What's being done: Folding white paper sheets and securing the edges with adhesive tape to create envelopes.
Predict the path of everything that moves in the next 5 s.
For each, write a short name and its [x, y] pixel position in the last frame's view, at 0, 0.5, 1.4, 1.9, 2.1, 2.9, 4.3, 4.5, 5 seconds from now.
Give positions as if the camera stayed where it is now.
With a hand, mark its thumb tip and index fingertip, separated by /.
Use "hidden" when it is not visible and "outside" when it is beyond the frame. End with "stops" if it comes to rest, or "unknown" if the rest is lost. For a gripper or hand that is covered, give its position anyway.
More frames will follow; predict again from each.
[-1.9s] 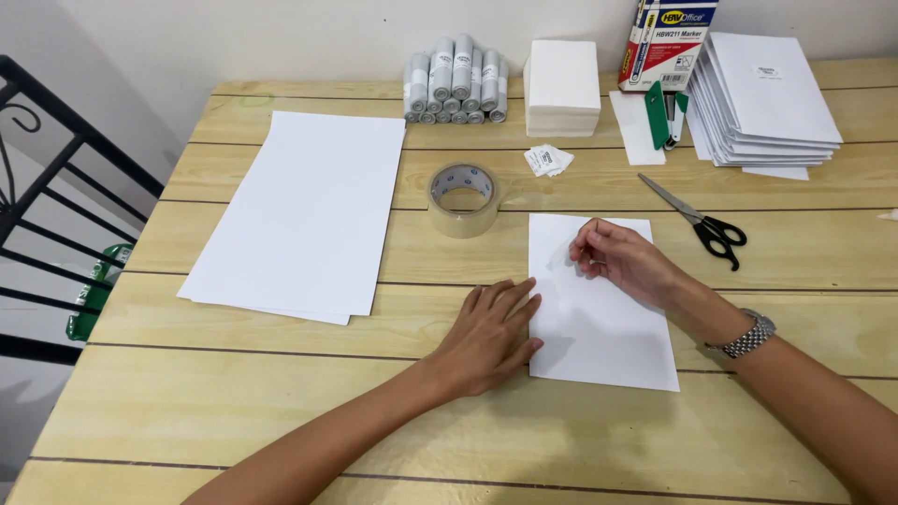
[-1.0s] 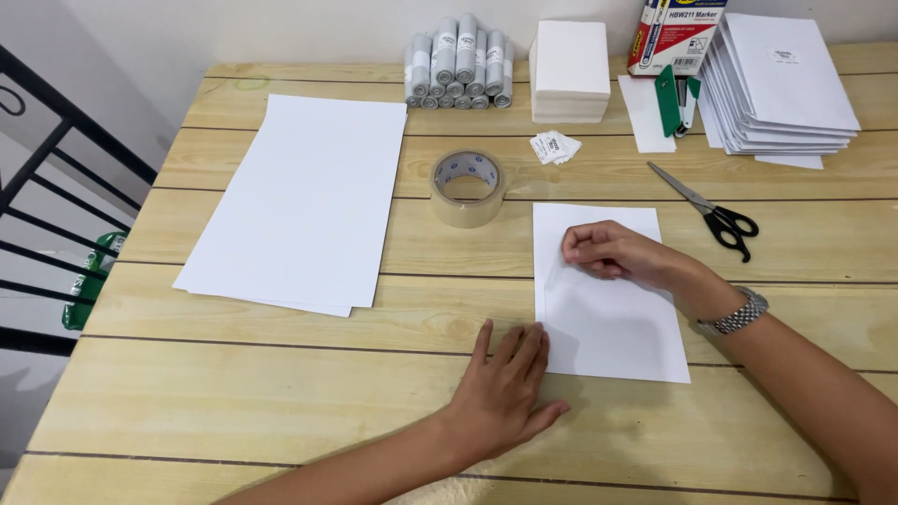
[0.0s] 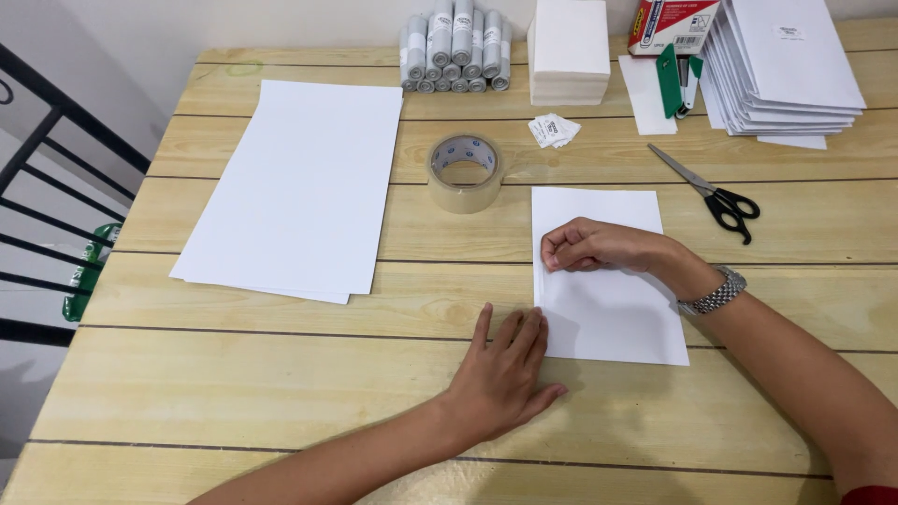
left hand: [566, 389]/[543, 324] [569, 391]/[543, 326] [572, 400]/[545, 332] [573, 399]/[545, 333] [571, 399]/[544, 332] [567, 399]/[544, 326] [528, 155]/[523, 133] [527, 150]/[524, 130] [531, 141]/[527, 141]
right hand: [546, 269]/[559, 273] [542, 271]/[556, 275] [533, 293]/[553, 274] [536, 264]/[566, 241] [533, 267]/[564, 241] [541, 290]/[563, 247] [568, 288]/[564, 248] stops

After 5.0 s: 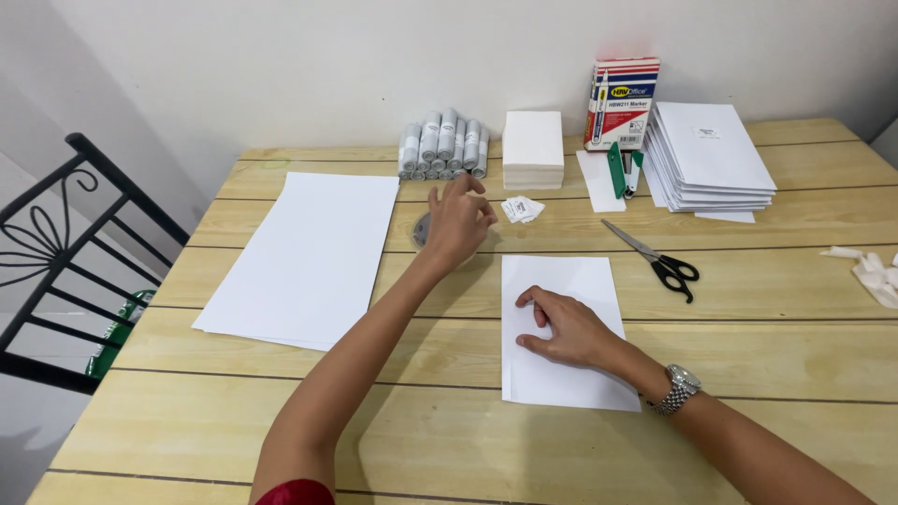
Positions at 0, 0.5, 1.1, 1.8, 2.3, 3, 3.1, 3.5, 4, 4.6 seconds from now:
roll of clear tape: [439, 236] [502, 243] [549, 274] [549, 287] [549, 298] [542, 307] stops
black-handled scissors: [655, 258] [655, 258] [655, 258] [655, 258] [655, 258] [652, 256] [654, 258] [653, 264] [687, 247] [645, 216]
left hand: [492, 219]/[490, 220] [524, 185]/[515, 182] [542, 194]/[534, 193] [545, 194]/[538, 186] [557, 199]/[552, 191] [525, 191]/[549, 192] [521, 189]/[548, 191] [516, 185]/[549, 204] [500, 184]/[543, 205] [501, 183]/[546, 206]
right hand: [526, 339]/[523, 308] [513, 305]/[541, 253] [533, 317]/[524, 299] [542, 290]/[531, 299] [544, 287]/[532, 301] [657, 278]/[653, 267] [675, 276]/[675, 265] [676, 285]/[675, 283] [724, 288]/[682, 246] [687, 239]/[641, 210]

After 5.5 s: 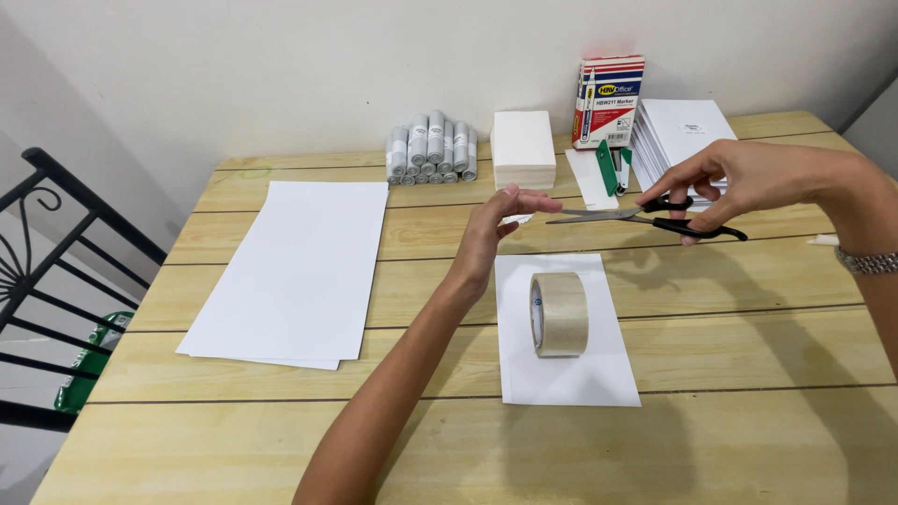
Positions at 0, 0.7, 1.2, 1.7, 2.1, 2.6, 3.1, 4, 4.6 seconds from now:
roll of clear tape: [558, 313] [558, 313] [558, 313] [562, 305] [564, 312] [574, 288] [529, 256] [424, 255] [423, 252]
black-handled scissors: [641, 215] [645, 215] [643, 212] [640, 208] [645, 207] [634, 238] [626, 252] [666, 250] [666, 250]
left hand: [512, 185]/[557, 208] [508, 185]/[556, 207] [498, 183]/[546, 199] [557, 290]/[480, 245] [560, 316]/[505, 253] [563, 314]/[518, 231] [508, 303]/[476, 219] [405, 283]/[431, 231] [416, 279]/[433, 233]
right hand: [685, 225]/[641, 210] [687, 229]/[644, 213] [687, 219]/[645, 208] [678, 219]/[635, 203] [680, 218]/[645, 201] [661, 253]/[631, 238] [634, 281]/[625, 259] [671, 258]/[672, 254] [473, 268]/[466, 258]

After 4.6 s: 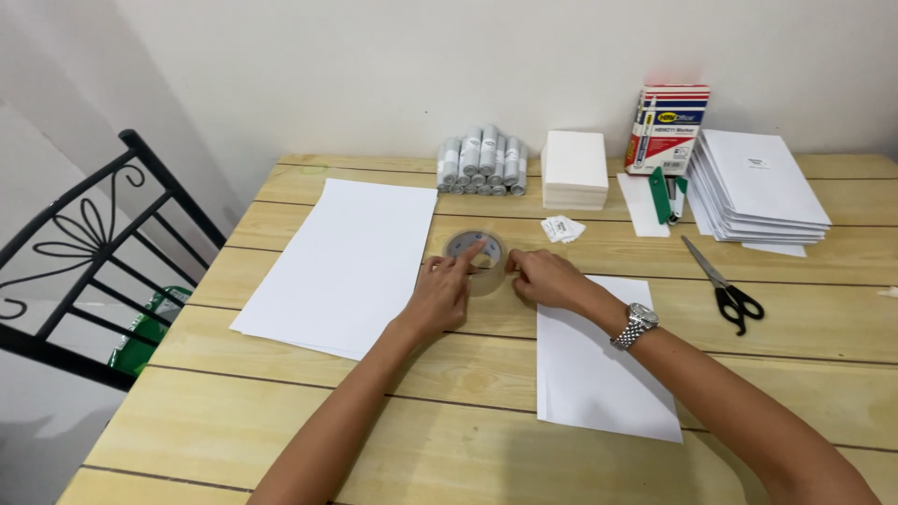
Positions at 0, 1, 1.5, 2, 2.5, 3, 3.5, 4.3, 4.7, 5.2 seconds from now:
folded white paper sheet: [602, 353] [602, 353] [605, 322] stops
strip of clear tape: hidden hidden [560, 257] [599, 268] [596, 274] [609, 297] [583, 329] [554, 349] stops
left hand: [462, 286]/[484, 244] [461, 285]/[474, 232] [525, 271]/[553, 244] [535, 301]/[580, 275] [540, 318]/[574, 281] [545, 332]/[528, 268] [554, 332]/[550, 312] [545, 380]/[551, 317] [527, 355]/[549, 317] [529, 361]/[550, 317]
right hand: [518, 282]/[511, 271] [576, 285]/[575, 269] [599, 357]/[599, 316] [628, 269]/[616, 261] [622, 271]/[620, 275] [639, 280]/[640, 288] [594, 314]/[591, 321] [564, 330]/[566, 338] [557, 338]/[563, 346] [554, 342]/[562, 348]

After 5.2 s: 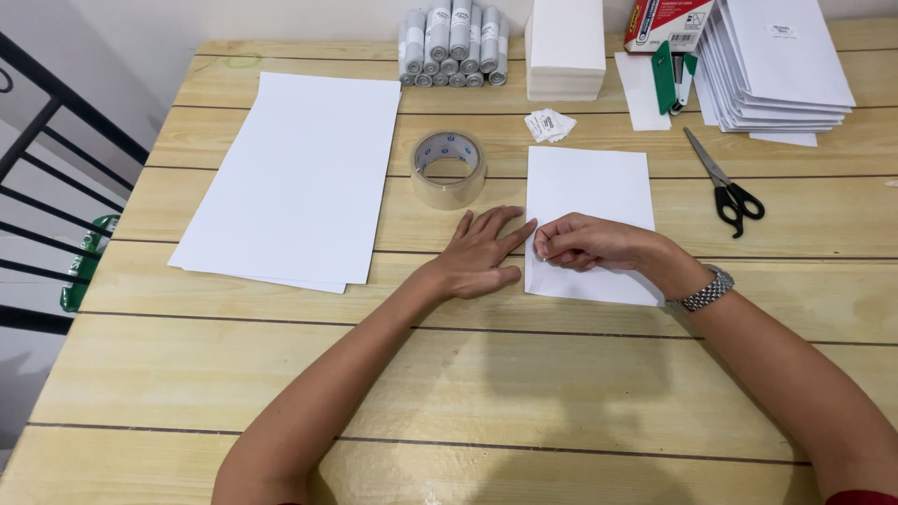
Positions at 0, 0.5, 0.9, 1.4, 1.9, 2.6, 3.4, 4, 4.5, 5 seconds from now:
left hand: [512, 276]/[536, 225] [513, 276]/[536, 226] [513, 276]/[536, 225] [521, 279]/[537, 225] [537, 278]/[538, 225] [538, 290]/[537, 225] [534, 271]/[537, 225] [532, 282]/[535, 224] [534, 285]/[537, 224] [545, 304]/[536, 225]
right hand: [540, 254]/[549, 259] [538, 253]/[549, 256] [537, 252]/[548, 255] [536, 253]/[545, 256] [537, 252]/[544, 256] [535, 253]/[543, 258] [532, 258]/[537, 259] [530, 276]/[541, 260] [538, 240]/[558, 220] [573, 259]/[574, 222]

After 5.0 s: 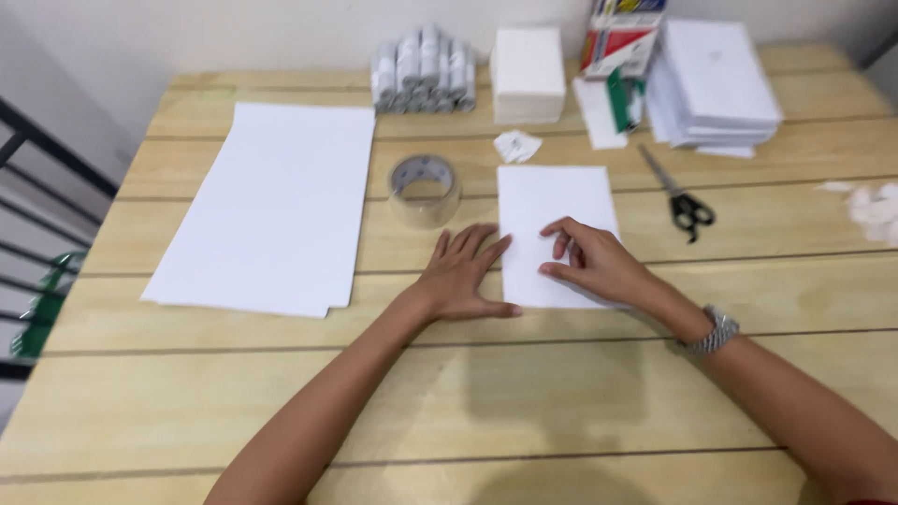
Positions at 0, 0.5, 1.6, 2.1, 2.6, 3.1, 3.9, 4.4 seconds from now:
folded white paper sheet: [560, 236] [560, 236] [560, 236] [560, 236] [567, 235] [570, 281] [578, 316] [574, 307]
roll of clear tape: [424, 189] [424, 189] [413, 148] [415, 137] stops
black-handled scissors: [676, 195] [700, 192] [628, 127] [589, 112] [601, 119] stops
left hand: [523, 315]/[510, 241] [526, 301]/[513, 233] [437, 179]/[428, 147] [427, 170]/[428, 140] [451, 177]/[463, 147] [518, 213]/[504, 192] [516, 242]/[519, 227] [487, 225]/[501, 223]
right hand: [546, 271]/[545, 236] [703, 224]/[686, 204] [617, 137]/[625, 111] [590, 119]/[596, 111] [576, 194]/[579, 158] [593, 223]/[594, 178] [607, 242]/[605, 223] [627, 237]/[626, 221]

